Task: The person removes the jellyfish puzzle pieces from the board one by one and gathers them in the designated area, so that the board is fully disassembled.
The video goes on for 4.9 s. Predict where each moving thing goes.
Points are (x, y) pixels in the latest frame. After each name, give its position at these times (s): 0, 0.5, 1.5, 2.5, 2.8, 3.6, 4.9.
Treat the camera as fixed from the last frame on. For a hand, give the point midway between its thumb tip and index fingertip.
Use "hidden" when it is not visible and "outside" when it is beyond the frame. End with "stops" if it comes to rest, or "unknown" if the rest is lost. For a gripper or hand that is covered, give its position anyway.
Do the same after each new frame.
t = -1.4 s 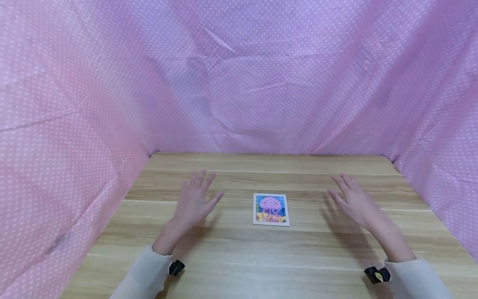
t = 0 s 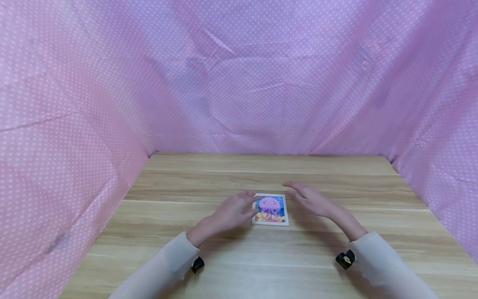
left hand: (259, 206) (263, 211) (264, 221) stops
right hand: (285, 188) (272, 190) (257, 199) stops

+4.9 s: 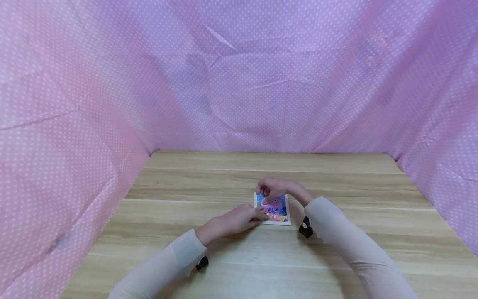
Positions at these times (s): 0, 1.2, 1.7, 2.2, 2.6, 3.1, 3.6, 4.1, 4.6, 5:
light blue corner puzzle piece: (261, 198) (264, 189) (282, 185) (295, 190) (302, 195) stops
right hand: (259, 201) (261, 194) (280, 184) (294, 190) (303, 193) (302, 195) (303, 195) (290, 191) (270, 198) (264, 202)

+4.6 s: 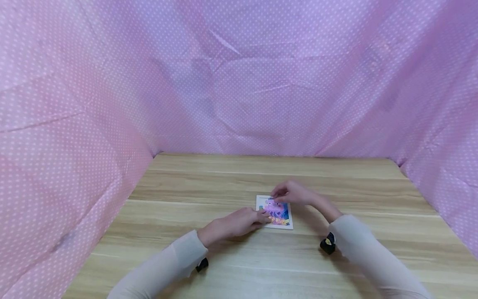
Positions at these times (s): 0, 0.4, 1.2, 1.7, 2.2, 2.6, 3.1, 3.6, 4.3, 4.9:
pink jellyfish face puzzle piece: (273, 203) (273, 203) (273, 203) (271, 202) (272, 202) (272, 198) (275, 191) (291, 187) (312, 195) (319, 202)
right hand: (272, 201) (267, 205) (269, 207) (269, 206) (268, 206) (268, 200) (270, 193) (289, 186) (314, 195) (319, 201)

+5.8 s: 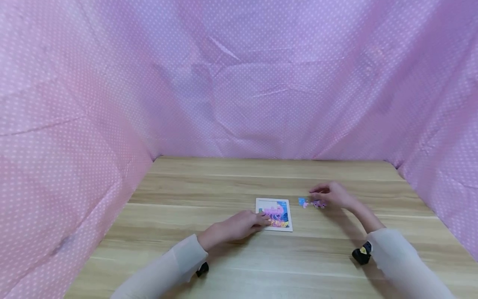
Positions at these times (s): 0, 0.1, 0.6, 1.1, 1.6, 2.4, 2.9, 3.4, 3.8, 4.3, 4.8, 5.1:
blue and pink corner puzzle piece: (282, 206) (282, 206) (282, 206) (282, 206) (282, 206) (283, 205) (281, 204) (281, 203) (283, 202) (294, 198) (313, 192) (325, 195)
right hand: (311, 195) (307, 196) (287, 198) (277, 204) (278, 207) (280, 210) (280, 209) (280, 207) (282, 204) (293, 196) (315, 190) (327, 192)

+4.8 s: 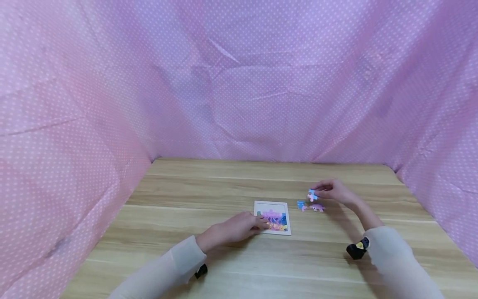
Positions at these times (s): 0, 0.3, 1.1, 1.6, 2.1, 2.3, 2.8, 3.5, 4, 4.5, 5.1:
blue and pink corner puzzle piece: (312, 195) (324, 198) (336, 205) stops
right hand: (313, 193) (326, 195) (339, 203) (339, 205) (340, 199) (334, 199) (316, 194) (290, 202) (281, 213) (280, 220) (280, 221)

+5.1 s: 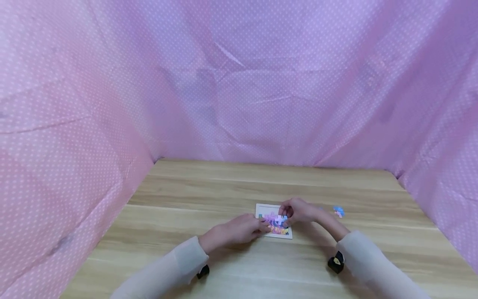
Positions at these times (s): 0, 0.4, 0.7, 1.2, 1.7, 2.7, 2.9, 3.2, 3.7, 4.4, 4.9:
pink and dark blue tentacle puzzle piece: (282, 220) (281, 220) (281, 220) (282, 219) (282, 220) (283, 217) (283, 219) (283, 218) (287, 210) (317, 211) (336, 222)
left hand: (267, 236) (269, 234) (268, 232) (268, 232) (268, 232) (274, 232) (278, 236) (277, 235) (277, 235) (271, 234) (267, 236)
right hand: (282, 223) (282, 224) (281, 223) (282, 222) (283, 221) (281, 221) (281, 222) (281, 222) (287, 213) (319, 211) (339, 221)

